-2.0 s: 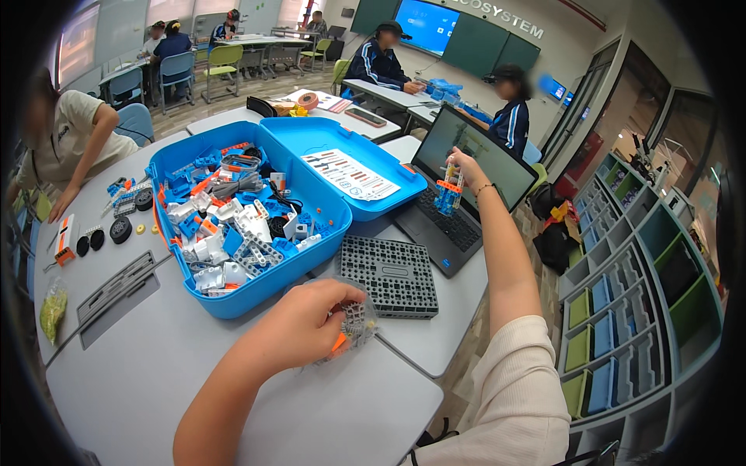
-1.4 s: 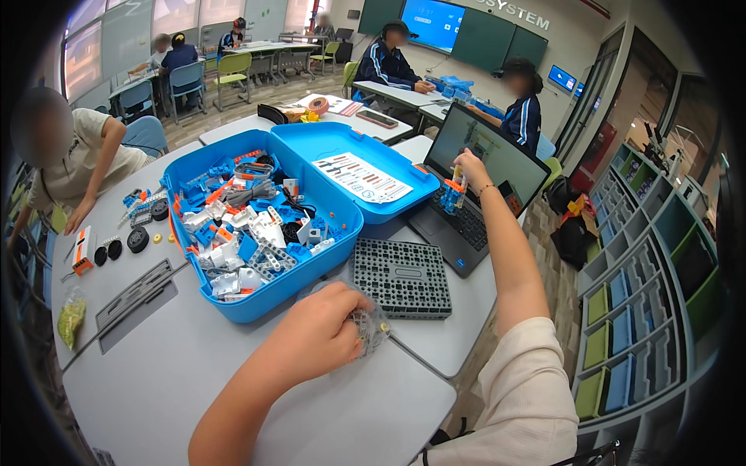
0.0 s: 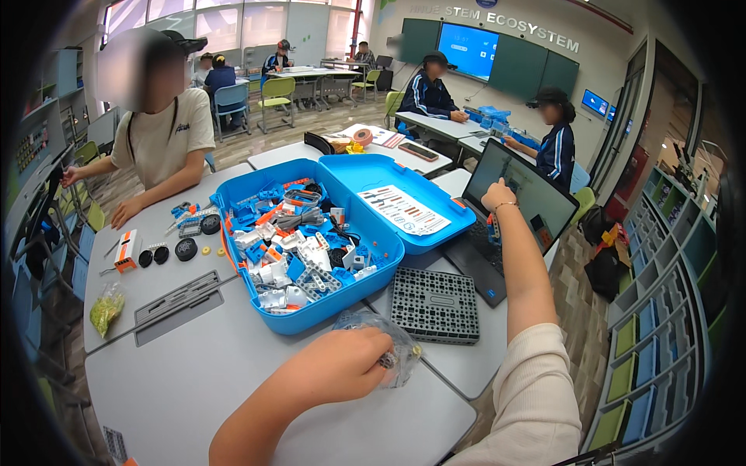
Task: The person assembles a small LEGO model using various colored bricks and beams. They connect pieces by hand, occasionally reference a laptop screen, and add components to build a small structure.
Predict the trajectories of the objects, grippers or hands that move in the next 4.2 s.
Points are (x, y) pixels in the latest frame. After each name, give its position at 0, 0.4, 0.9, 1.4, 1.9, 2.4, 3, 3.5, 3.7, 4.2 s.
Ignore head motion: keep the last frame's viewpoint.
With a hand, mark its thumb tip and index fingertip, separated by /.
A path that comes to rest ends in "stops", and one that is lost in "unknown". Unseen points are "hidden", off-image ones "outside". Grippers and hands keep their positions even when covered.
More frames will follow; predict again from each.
blue, orange and white LEGO model: (494, 227) (500, 234) (521, 305) (520, 305) (519, 304) (518, 305) (518, 302) (515, 298) stops
right hand: (488, 195)/(493, 191) (503, 208)/(500, 210) (510, 282)/(509, 285) (509, 279)/(506, 283) (507, 279)/(504, 281) (506, 281)/(503, 284) (507, 276)/(505, 279) (506, 272)/(502, 274) (505, 273)/(502, 275) (499, 272)/(497, 273)

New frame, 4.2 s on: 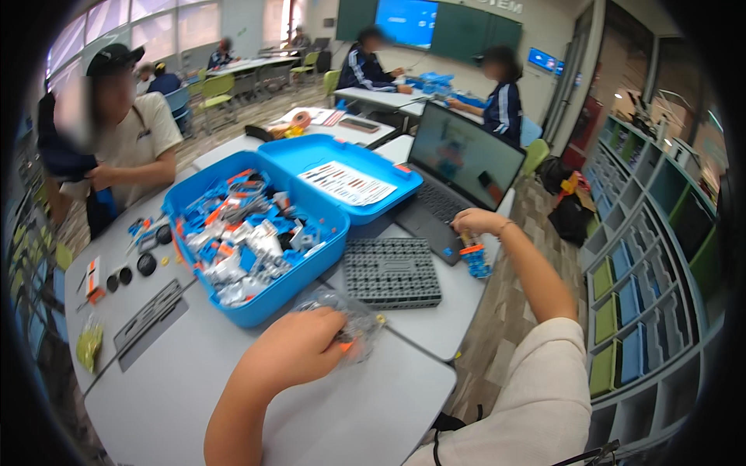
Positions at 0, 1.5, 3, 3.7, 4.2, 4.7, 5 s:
blue, orange and white LEGO model: (473, 254) (472, 255) (442, 240) (445, 239) (483, 245) (482, 255) (481, 257)
right hand: (456, 230)/(454, 232) (457, 229)/(454, 233) (421, 216)/(418, 223) (429, 213)/(424, 217) (469, 221)/(463, 225) (464, 232)/(463, 236) (465, 233)/(466, 240)

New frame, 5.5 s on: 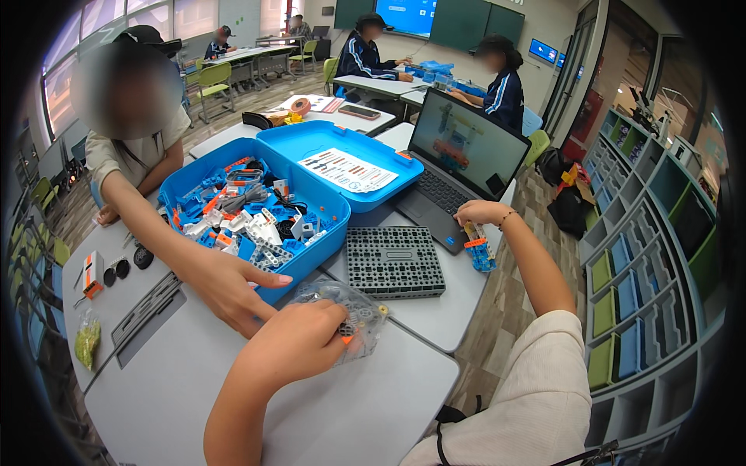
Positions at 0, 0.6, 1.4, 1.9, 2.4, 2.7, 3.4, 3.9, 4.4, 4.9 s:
blue, orange and white LEGO model: (477, 247) (476, 247) (478, 247) (479, 247) (481, 246) (465, 243) (441, 223) (441, 222) (442, 223) (447, 218)
clear plastic bag of gray gears: (354, 322) (310, 332) (157, 159) stops
left hand: (331, 339)/(337, 325) (293, 336)/(288, 332) (302, 419)/(293, 396) outside/(349, 457) outside/(358, 462) outside/(358, 463) outside/(351, 453) outside/(351, 451) outside/(350, 457) outside
right hand: (462, 222)/(462, 228) (461, 221)/(461, 227) (465, 219)/(464, 225) (466, 220)/(464, 225) (466, 221)/(463, 225) (455, 215)/(448, 219) (425, 197)/(422, 202) (424, 197)/(424, 203) (424, 197)/(419, 202) (431, 192)/(429, 197)

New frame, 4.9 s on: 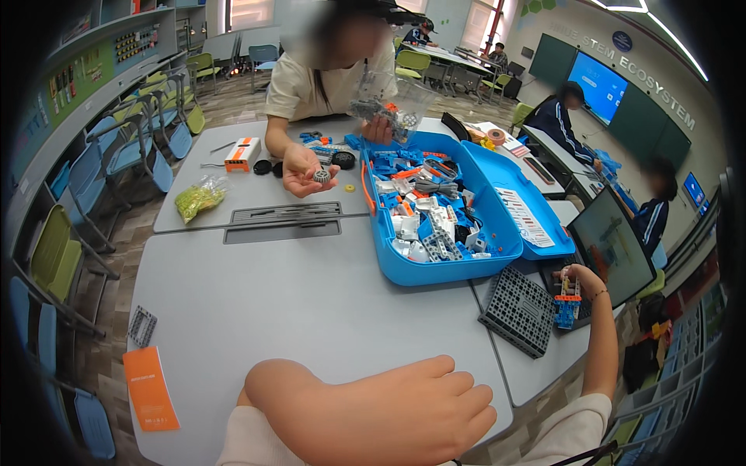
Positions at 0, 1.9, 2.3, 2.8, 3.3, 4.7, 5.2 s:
blue, orange and white LEGO model: (567, 302) (601, 284) (599, 278) (499, 350) (479, 348) (390, 332) (365, 337)
left hand: (444, 449)/(453, 440) (436, 426)/(463, 407) (459, 403)/(467, 374) (502, 365)/(505, 345) (494, 348)/(491, 346) (373, 306)/(407, 308) (348, 308)/(379, 312)
right hand: (567, 273)/(564, 277) (619, 269)/(614, 263) (619, 261)/(614, 256) (525, 320)/(510, 316) (584, 247)/(594, 235) (410, 334)/(415, 302) (391, 334)/(384, 309)

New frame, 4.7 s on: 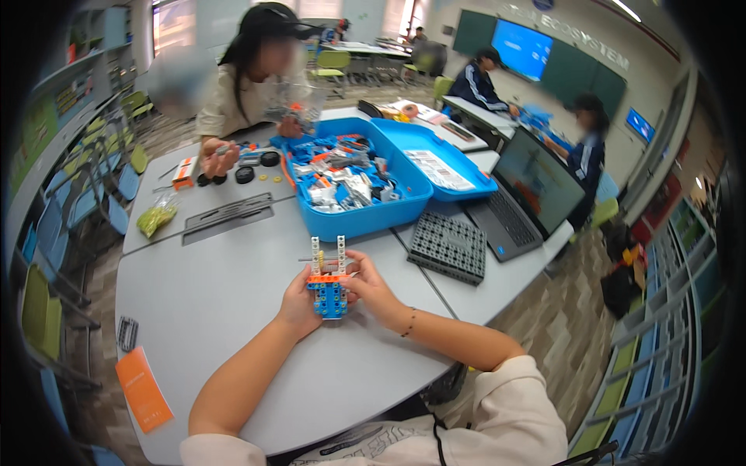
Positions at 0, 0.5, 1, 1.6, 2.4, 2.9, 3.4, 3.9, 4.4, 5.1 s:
blue, orange and white LEGO model: (329, 285) (308, 294) (303, 301) (308, 302) (297, 311) (282, 326) (272, 322) (261, 320) (266, 320) (274, 320)
left hand: (308, 266)/(340, 263) (288, 271)/(317, 272) (282, 275)/(313, 280) (289, 276)/(318, 278) (275, 282)/(308, 286) (260, 296)/(292, 303) (252, 294)/(283, 302) (238, 297)/(275, 302) (243, 294)/(278, 301) (252, 293)/(286, 299)
right hand: (344, 281)/(345, 256) (327, 284)/(318, 267) (502, 263)/(505, 256) (494, 276)/(502, 261) (509, 213)/(509, 205) (510, 187)/(529, 170) (508, 187)/(509, 176) (494, 194)/(491, 192) stops

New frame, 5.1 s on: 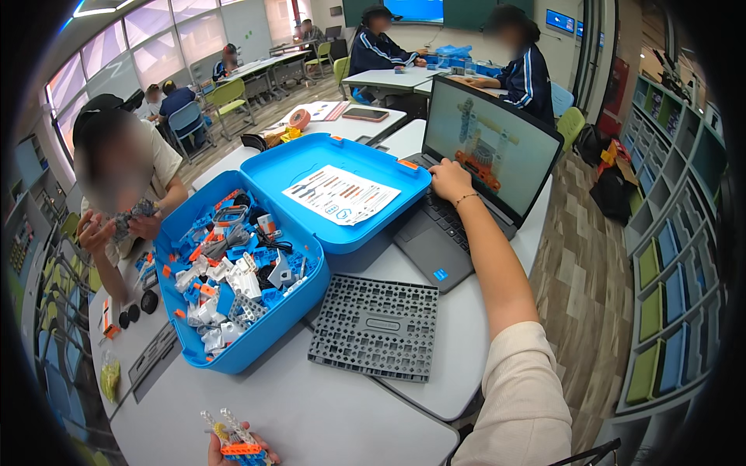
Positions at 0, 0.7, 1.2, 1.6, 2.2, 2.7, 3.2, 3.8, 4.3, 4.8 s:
blue, orange and white LEGO model: (241, 449) (257, 444) (257, 434) (262, 432) (266, 435) stops
left hand: (208, 433)/(244, 422) (224, 425)/(254, 416) (227, 422)/(249, 402) (233, 417)/(252, 397) (234, 419)/(243, 392) (234, 422)/(246, 394) (234, 423)/(249, 396) (234, 422)/(250, 397) stops
right hand: (435, 176)/(430, 174) (418, 143)/(407, 122) (256, 434)/(243, 383) (262, 424)/(247, 403) (266, 425)/(254, 407) (268, 428)/(255, 409) stops

